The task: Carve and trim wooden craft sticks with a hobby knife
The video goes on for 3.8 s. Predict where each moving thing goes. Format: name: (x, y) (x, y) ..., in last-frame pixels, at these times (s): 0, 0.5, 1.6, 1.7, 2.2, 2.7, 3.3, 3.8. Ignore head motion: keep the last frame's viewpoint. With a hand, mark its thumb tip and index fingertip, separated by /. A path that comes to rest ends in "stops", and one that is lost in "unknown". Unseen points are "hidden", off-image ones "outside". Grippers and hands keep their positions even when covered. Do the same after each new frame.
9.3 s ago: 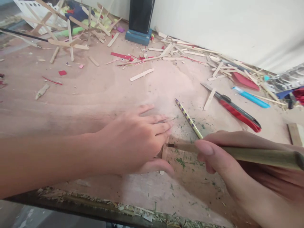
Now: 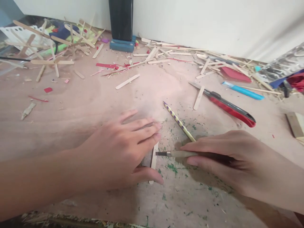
wooden-handled carving knife: (199, 156) (197, 156) (207, 159) (204, 159) (199, 158) (199, 161) (195, 159) (196, 161)
wooden craft stick: (154, 160) (154, 160) (155, 153) (156, 151) (155, 158) stops
left hand: (166, 178)/(159, 137) (165, 176)/(159, 136) (154, 160)/(162, 160) (154, 164)/(166, 141) (164, 172)/(162, 139) (162, 177)/(161, 139) stops
right hand: (181, 156)/(175, 160) (182, 160)/(164, 151) (199, 161)/(186, 160) (196, 161)/(178, 156) (194, 160)/(173, 150) (192, 163)/(173, 165) (187, 158)/(167, 161) (185, 163)/(186, 182)

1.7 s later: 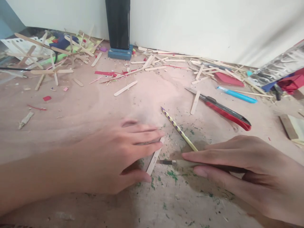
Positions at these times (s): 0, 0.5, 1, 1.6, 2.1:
wooden-handled carving knife: (202, 165) (197, 165) (198, 168) (193, 165) (195, 167)
wooden craft stick: (155, 158) (154, 165) stops
left hand: (153, 171)/(165, 147) (164, 179)/(161, 145) (161, 184)/(159, 145) stops
right hand: (194, 167)/(177, 162) (193, 166)/(171, 156) (191, 169)/(172, 171) (186, 165)/(167, 168) (184, 170)/(186, 190)

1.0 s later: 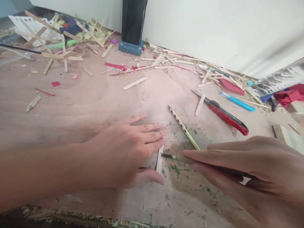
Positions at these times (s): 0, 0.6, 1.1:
right hand: (198, 164)/(178, 166) (193, 160)/(174, 162) (192, 164)/(191, 183)

